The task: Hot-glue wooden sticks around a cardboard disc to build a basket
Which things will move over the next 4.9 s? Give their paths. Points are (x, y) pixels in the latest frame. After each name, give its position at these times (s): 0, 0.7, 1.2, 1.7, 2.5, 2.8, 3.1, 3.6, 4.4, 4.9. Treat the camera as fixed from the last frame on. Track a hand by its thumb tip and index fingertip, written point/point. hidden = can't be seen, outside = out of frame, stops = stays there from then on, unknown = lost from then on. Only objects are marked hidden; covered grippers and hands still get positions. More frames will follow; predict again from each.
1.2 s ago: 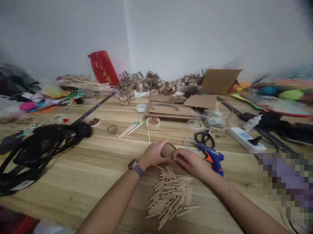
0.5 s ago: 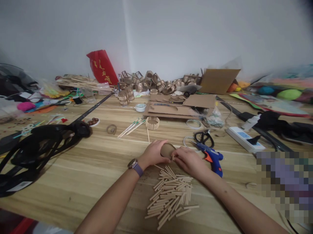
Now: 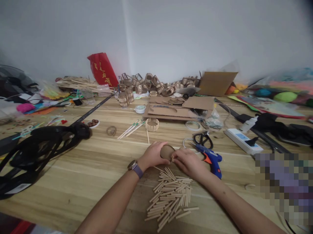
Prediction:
blue hot glue gun: (211, 158) (211, 158) (211, 158) (213, 149) (201, 162) (200, 163) stops
short wooden stick: (171, 160) (171, 159) (171, 157) (171, 157) (169, 154) stops
right hand: (174, 159)/(173, 160) (174, 159)/(172, 160) (207, 154)/(218, 167) (209, 156)/(214, 159) (192, 164)/(193, 173) (190, 166)/(194, 173) (191, 165)/(194, 172) (192, 165)/(192, 171) (190, 166)/(188, 165) (189, 167)/(186, 164)

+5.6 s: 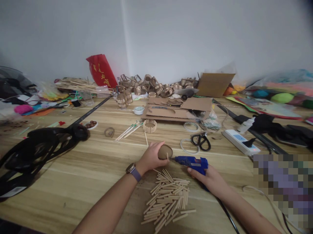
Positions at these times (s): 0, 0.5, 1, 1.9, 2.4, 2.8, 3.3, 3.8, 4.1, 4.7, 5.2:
blue hot glue gun: (195, 164) (195, 164) (195, 164) (206, 156) (207, 157) stops
short wooden stick: hidden hidden hidden hidden hidden (182, 189) (184, 162) (173, 162) (172, 161) stops
left hand: (167, 161)/(166, 142) (167, 161)/(167, 142) (167, 161)/(167, 142) (167, 163)/(166, 143) (167, 163)/(167, 143) (168, 164)/(167, 144) (168, 165)/(168, 145) (168, 166)/(169, 145) (169, 166)/(169, 145) (169, 167)/(169, 146) (169, 167)/(169, 148)
right hand: (186, 168)/(183, 165) (186, 167)/(182, 163) (186, 167)/(183, 164) (196, 159)/(195, 159) (209, 154)/(212, 152) (184, 189)/(184, 191) (184, 166)/(185, 167) (178, 163)/(176, 164) (175, 161)/(175, 163) stops

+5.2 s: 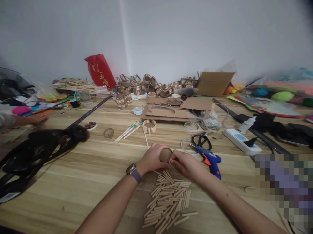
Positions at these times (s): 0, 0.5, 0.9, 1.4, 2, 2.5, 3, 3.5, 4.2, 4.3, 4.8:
blue hot glue gun: (209, 159) (209, 159) (209, 159) (209, 159) (207, 152) (206, 159) (196, 166) (194, 167) stops
left hand: (169, 168)/(169, 149) (169, 168)/(169, 149) (169, 167)/(170, 149) (166, 166)/(168, 145) (166, 163)/(169, 146) stops
right hand: (174, 161)/(173, 164) (174, 161)/(172, 164) (173, 162)/(172, 164) (200, 150)/(206, 159) (206, 162)/(208, 161) (197, 162)/(197, 166) (187, 169)/(186, 169) (186, 170)/(184, 167) stops

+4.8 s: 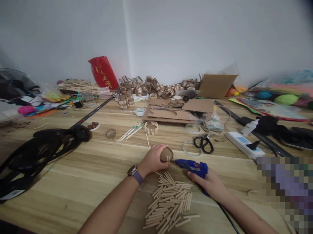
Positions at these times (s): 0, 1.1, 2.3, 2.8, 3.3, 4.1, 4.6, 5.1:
blue hot glue gun: (195, 168) (194, 168) (210, 158) (212, 161) stops
short wooden stick: hidden hidden hidden (185, 182) (179, 177) (172, 162) stops
right hand: (187, 171)/(185, 170) (187, 171)/(183, 168) (206, 156)/(206, 157) (187, 177)/(185, 181) (184, 178)/(181, 181) (176, 162)/(173, 164) stops

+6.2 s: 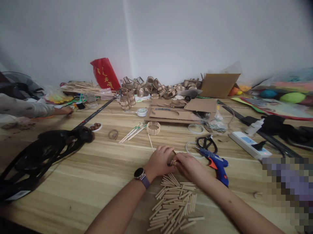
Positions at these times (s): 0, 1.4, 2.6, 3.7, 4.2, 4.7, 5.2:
blue hot glue gun: (216, 162) (214, 163) (209, 161) (196, 167) stops
short wooden stick: (172, 162) (172, 162) (168, 157) stops
short wooden stick: (173, 163) (173, 162) (170, 158) stops
left hand: (174, 168)/(176, 150) (173, 165)/(174, 148) (169, 161)/(172, 146) stops
right hand: (177, 163)/(174, 164) (205, 159)/(219, 170) (198, 164)/(200, 167) (189, 168)/(196, 178) (188, 168)/(192, 176) stops

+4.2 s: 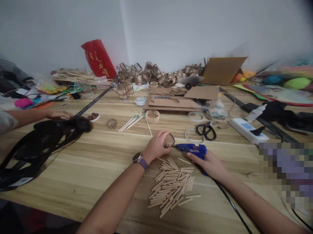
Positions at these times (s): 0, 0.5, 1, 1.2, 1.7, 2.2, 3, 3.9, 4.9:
blue hot glue gun: (194, 151) (194, 151) (194, 151) (194, 151) (194, 151) (197, 149) (213, 136) hidden (207, 144)
short wooden stick: (184, 161) (184, 161) (184, 161) (184, 161) (184, 161) (184, 161) (184, 161) (184, 161) (178, 145)
right hand: (187, 153)/(190, 160) (186, 153)/(190, 160) (187, 153)/(189, 159) (187, 153)/(186, 155) (187, 153)/(187, 157) (189, 149)/(193, 157) (210, 149)/(206, 141) unknown

